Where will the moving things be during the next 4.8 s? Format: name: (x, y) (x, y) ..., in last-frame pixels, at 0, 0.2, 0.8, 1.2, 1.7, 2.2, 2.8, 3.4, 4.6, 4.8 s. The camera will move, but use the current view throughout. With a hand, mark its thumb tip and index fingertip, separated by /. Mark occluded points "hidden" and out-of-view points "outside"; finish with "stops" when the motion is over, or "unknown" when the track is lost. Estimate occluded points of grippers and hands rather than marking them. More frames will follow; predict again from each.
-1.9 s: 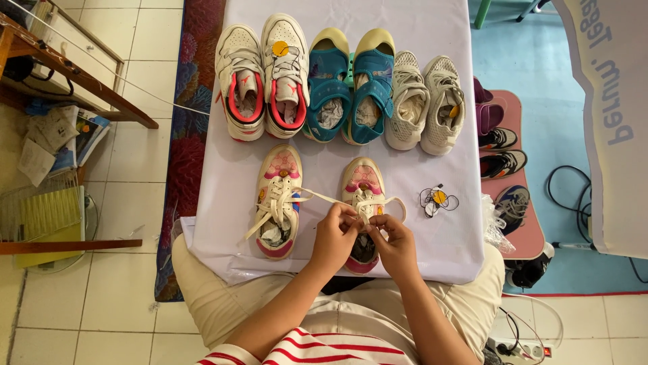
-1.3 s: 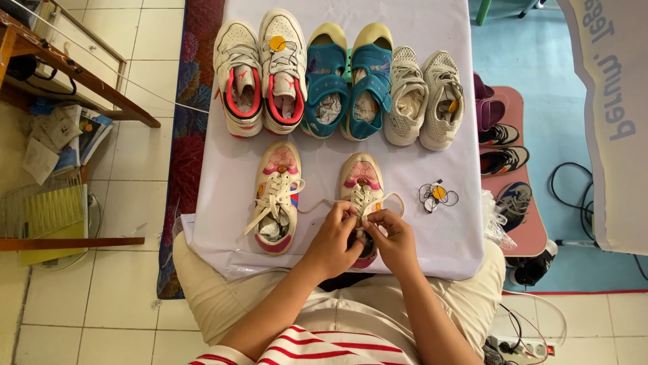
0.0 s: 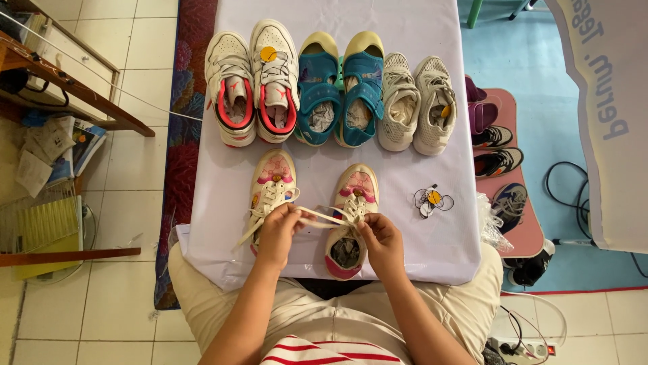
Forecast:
left hand: (297, 212)/(301, 215) (282, 209)/(288, 211) (264, 202)/(263, 204) (250, 206)/(249, 209) (337, 232)/(339, 222) (337, 234)/(335, 230) (336, 232)/(335, 229) (329, 228)/(328, 230) (318, 213)/(317, 206) (330, 215)/(336, 210)
right hand: (360, 223)/(359, 225) (362, 221)/(361, 224) (374, 219)/(384, 213) (397, 228)/(406, 217) (373, 234)/(367, 220) (373, 239)/(378, 248) (398, 234)/(404, 233) (375, 236)/(375, 238) (406, 219)/(404, 236) (397, 214)/(396, 230)

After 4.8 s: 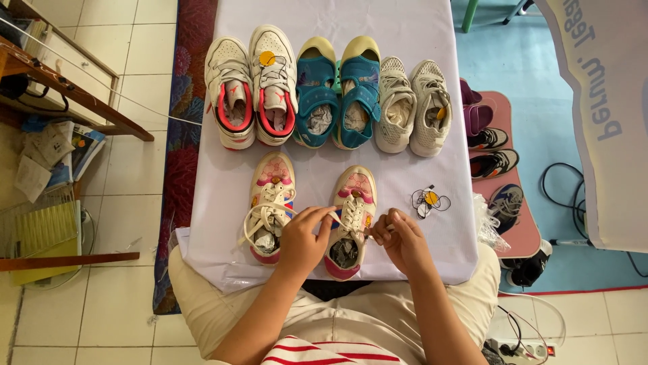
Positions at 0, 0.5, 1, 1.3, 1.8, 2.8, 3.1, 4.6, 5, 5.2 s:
left hand: (330, 216)/(336, 210) (347, 215)/(363, 213) (350, 221)/(362, 212) (354, 226)/(352, 208) (360, 235)/(356, 227) (352, 233)/(357, 233) (352, 235)/(356, 235) (353, 222)/(350, 222) (350, 219)/(349, 220) (348, 216)/(346, 219)
right hand: (397, 214)/(396, 230) (363, 228)/(355, 227) (351, 241)/(360, 219) (351, 240)/(354, 222) (358, 233)/(360, 229) (356, 232)/(361, 232) (357, 230)/(362, 231) (359, 222)/(359, 225) stops

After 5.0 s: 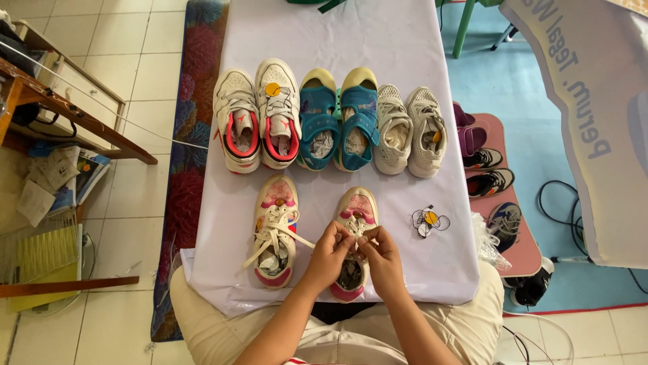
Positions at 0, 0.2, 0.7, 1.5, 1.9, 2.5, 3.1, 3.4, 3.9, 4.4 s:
left hand: (352, 237)/(351, 239) (350, 235)/(348, 238) (348, 235)/(346, 238) (337, 234)/(333, 240) (322, 236)/(320, 240) (324, 242)/(326, 238) stops
right hand: (361, 240)/(362, 244) (359, 241)/(362, 244) (359, 241)/(362, 247) (367, 245)/(369, 249) (379, 251)/(380, 255) (376, 249)/(380, 239) (373, 255)/(372, 251) (383, 251)/(381, 249) (395, 248)/(394, 244) (387, 255)/(384, 252)

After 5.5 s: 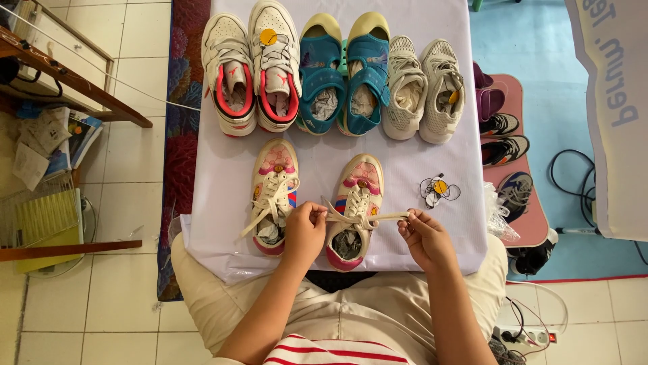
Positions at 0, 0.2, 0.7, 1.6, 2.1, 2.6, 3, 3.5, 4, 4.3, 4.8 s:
left hand: (323, 214)/(323, 214) (324, 214)/(324, 214) (332, 217)/(329, 209) (359, 243)/(347, 227) (337, 219)/(337, 216) (360, 229)/(356, 212) (359, 233)/(365, 217) (358, 233)/(355, 199) (355, 219)/(354, 214) (342, 218)/(335, 198) (333, 217)/(332, 218)
right hand: (412, 216)/(409, 214) (411, 217)/(408, 215) (400, 217)/(403, 207) (380, 236)/(383, 214) (403, 210)/(409, 200) (379, 231)/(389, 217) (370, 247)/(376, 233) (388, 224)/(400, 216) (379, 224)/(385, 217) (404, 217)/(398, 213) (408, 214)/(406, 214)

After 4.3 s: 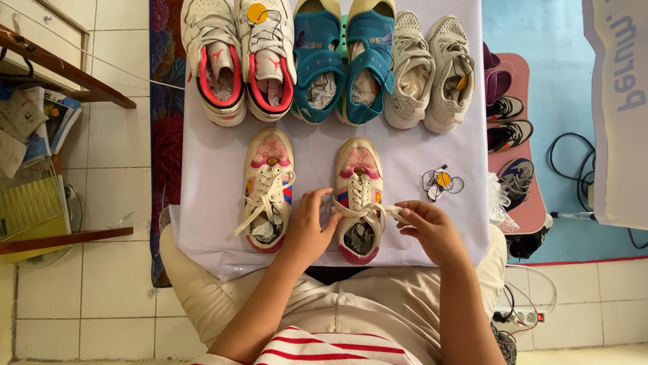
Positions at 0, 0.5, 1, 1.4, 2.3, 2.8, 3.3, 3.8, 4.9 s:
yellow tag with black string: (442, 179) (442, 179) (442, 179) (442, 179) (452, 194) (465, 191) (470, 187) (510, 187) (385, 230)
left hand: (339, 214)/(332, 194) (329, 211)/(328, 212) (342, 218)/(328, 199) (348, 240)/(348, 200) (348, 240)/(348, 202) (352, 239)/(349, 200) (366, 228)/(362, 204) (368, 228)/(369, 213) (382, 242)/(384, 232)
right hand: (403, 211)/(397, 207) (407, 207)/(404, 206) (424, 198)/(426, 192) (436, 197)/(448, 191) (464, 198)/(464, 191) (474, 196)/(474, 193) (486, 194)/(491, 192) (517, 193)/(527, 193) (385, 237)/(391, 226)

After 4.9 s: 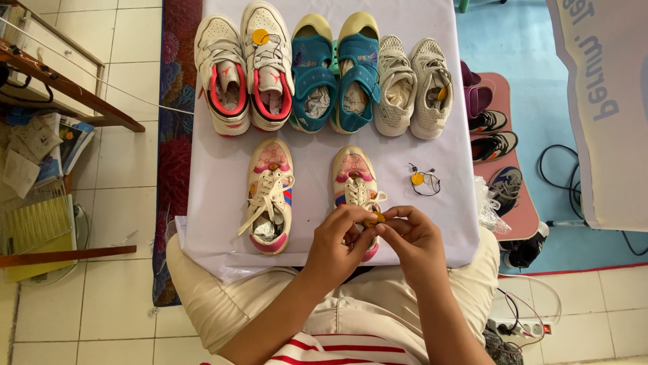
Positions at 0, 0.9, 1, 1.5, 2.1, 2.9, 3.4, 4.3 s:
yellow tag with black string: (377, 218) (398, 207) (400, 206) (382, 215) (381, 214) (387, 219) (372, 228) (371, 238)
left hand: (374, 228)/(375, 217) (307, 217)/(309, 217) (299, 214)/(301, 214) (287, 202)/(289, 207) (289, 203)/(290, 213) (300, 205)/(297, 221) (360, 228)/(354, 242) (374, 247)/(360, 255)
right hand: (378, 226)/(383, 217) (403, 210)/(403, 202) (404, 210)/(404, 201) (385, 217)/(387, 214) (390, 219)/(390, 218) (390, 221)/(390, 215) (378, 229)/(379, 226) (376, 239)/(377, 235)

